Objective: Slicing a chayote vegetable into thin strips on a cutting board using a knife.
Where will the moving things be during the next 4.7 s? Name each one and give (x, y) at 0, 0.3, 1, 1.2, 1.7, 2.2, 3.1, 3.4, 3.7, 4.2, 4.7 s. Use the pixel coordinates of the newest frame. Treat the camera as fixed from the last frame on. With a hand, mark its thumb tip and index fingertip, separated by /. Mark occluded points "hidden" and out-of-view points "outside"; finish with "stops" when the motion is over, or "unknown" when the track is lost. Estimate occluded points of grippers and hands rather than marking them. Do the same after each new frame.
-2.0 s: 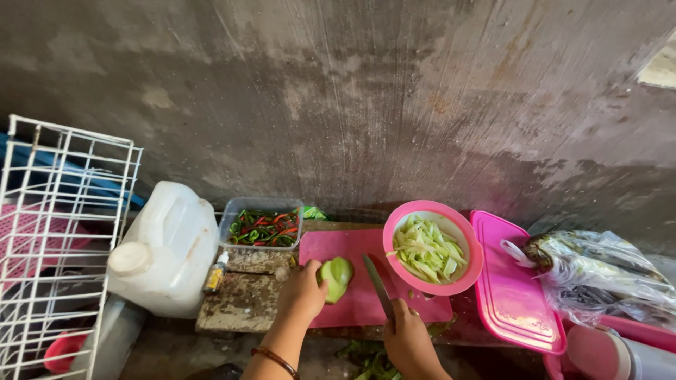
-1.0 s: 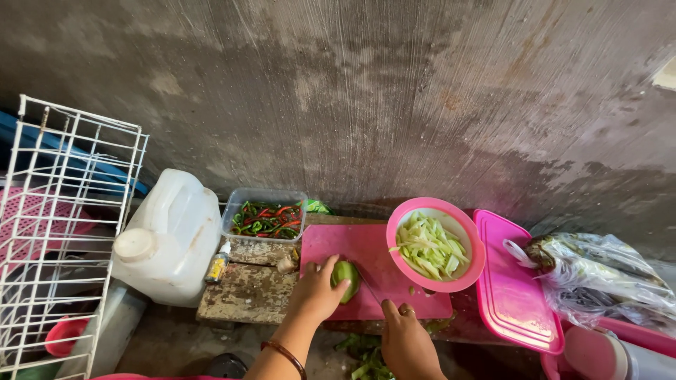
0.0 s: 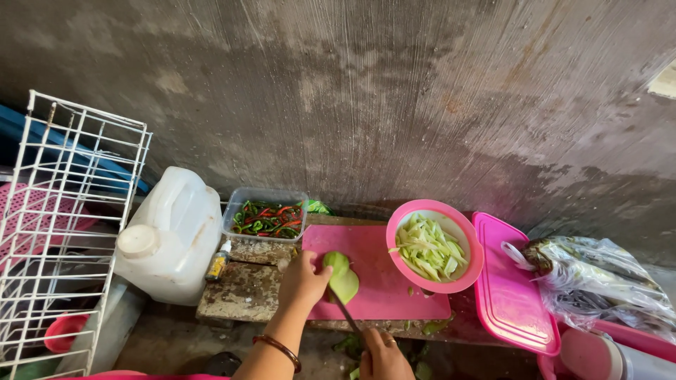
kitchen knife: (346, 315) (344, 323) (373, 290) (366, 288) (363, 290) (358, 284) (354, 280) (362, 289) (355, 283) stops
peeled chayote piece: (335, 263) (336, 266) (339, 276) (338, 276) (341, 281) stops
left hand: (330, 268)/(313, 259) (341, 281)/(335, 244) (347, 290)/(331, 263) (342, 282)/(330, 262) (339, 290)/(339, 269) stops
right hand: (367, 356)/(365, 328) (363, 360)/(362, 328) (385, 325)/(385, 301) (381, 330)/(379, 293) (383, 341)/(373, 293) (388, 335)/(369, 288) (385, 330)/(362, 283) (390, 338)/(369, 289) (384, 332)/(363, 286) (384, 332)/(360, 284) (388, 336)/(369, 285)

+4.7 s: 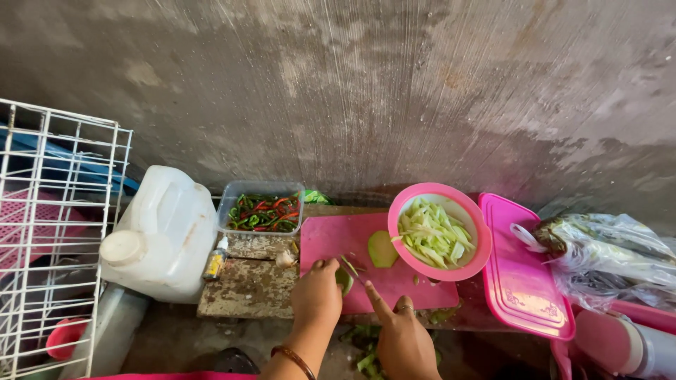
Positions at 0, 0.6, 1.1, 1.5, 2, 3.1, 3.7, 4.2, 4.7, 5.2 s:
kitchen knife: (359, 277) (361, 283) (352, 278) (359, 284) (351, 276) (359, 287) (348, 275) (359, 278) (351, 281) (354, 291)
right hand: (391, 332)/(369, 280) (393, 333)/(370, 283) (386, 328)/(359, 278) (386, 332)/(369, 280) (381, 329)/(359, 274) (393, 338)/(370, 289) (378, 328)/(357, 278) (389, 330)/(367, 275) (383, 327)/(363, 284) (388, 341)/(367, 288)

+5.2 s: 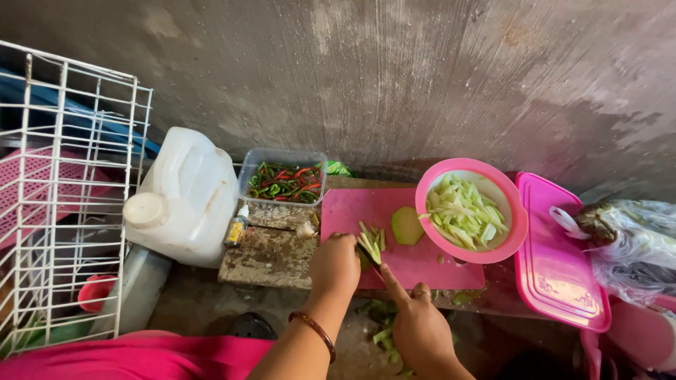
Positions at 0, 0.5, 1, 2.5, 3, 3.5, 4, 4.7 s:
kitchen knife: (374, 264) (383, 239) (366, 254) (373, 266) (364, 256) (369, 264) (363, 256) (370, 256)
bunch of thin chayote strips: (372, 242) (378, 227) (380, 238) stops
right hand: (406, 315)/(387, 261) (409, 288)/(394, 239) (399, 308)/(376, 254) (403, 321)/(387, 264) (397, 310)/(380, 258) (406, 321)/(385, 265) (395, 315)/(380, 260) (398, 314)/(384, 260)

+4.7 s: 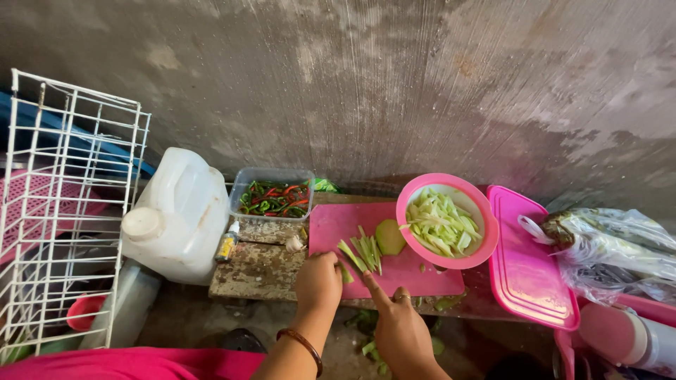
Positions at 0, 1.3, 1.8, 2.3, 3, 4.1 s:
kitchen knife: (359, 270) (352, 275) (357, 280) (350, 273) (348, 279) (385, 280)
left hand: (338, 265)/(335, 263) (334, 267)/(335, 266) (334, 265)/(334, 268) (335, 266)/(334, 270) (333, 272)/(334, 271) (343, 258)/(338, 246)
right hand: (387, 325)/(372, 273) (381, 332)/(365, 277) (393, 334)/(371, 279) (379, 328)/(364, 277) (376, 338)/(364, 288) (401, 305)/(397, 284)

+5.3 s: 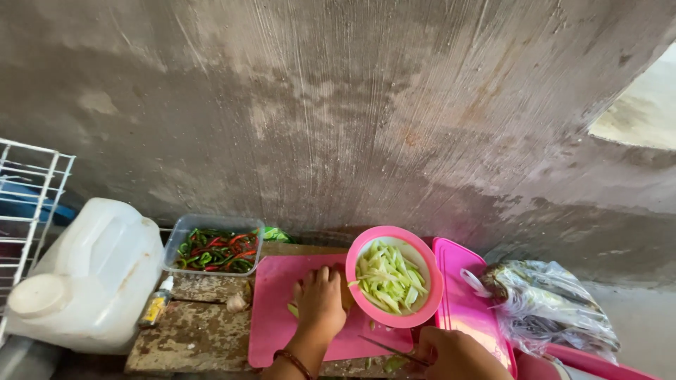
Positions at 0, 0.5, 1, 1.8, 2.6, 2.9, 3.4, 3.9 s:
kitchen knife: (396, 351) (338, 352) (330, 341) (318, 335) (323, 341) (324, 341) (320, 338) (321, 334)
peeled chayote piece: (345, 291) (336, 272) (289, 329) (296, 336) (304, 335) stops
left hand: (342, 304)/(336, 274) (340, 273)/(331, 264) (290, 318)/(284, 310) (292, 342)/(292, 316) (292, 342)/(295, 317) (295, 339)/(294, 316) (294, 341)/(297, 317) (298, 338)/(299, 319)
right hand: (414, 374)/(424, 358) (375, 373)/(370, 355) (346, 362)/(345, 345) (341, 376)/(343, 358) (336, 379)/(339, 355) (340, 379)/(345, 353) (333, 377)/(337, 351) outside/(339, 357)

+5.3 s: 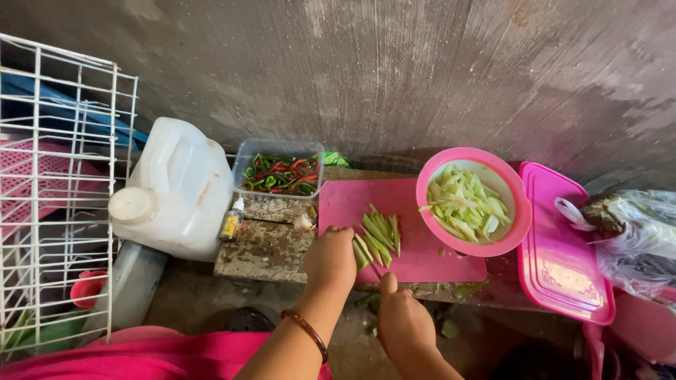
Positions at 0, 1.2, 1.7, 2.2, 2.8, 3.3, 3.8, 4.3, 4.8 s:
kitchen knife: (376, 270) (368, 257) (369, 264) (368, 266) (370, 256) (367, 263) (367, 266) (364, 261) (371, 261)
right hand: (389, 318)/(393, 294) (388, 296)/(391, 278) (381, 303)/(387, 284) (387, 312)/(392, 286) (393, 303)/(397, 283) (380, 305)/(386, 282) (389, 307)/(393, 280) (378, 311)/(387, 284) (392, 300)/(395, 282)

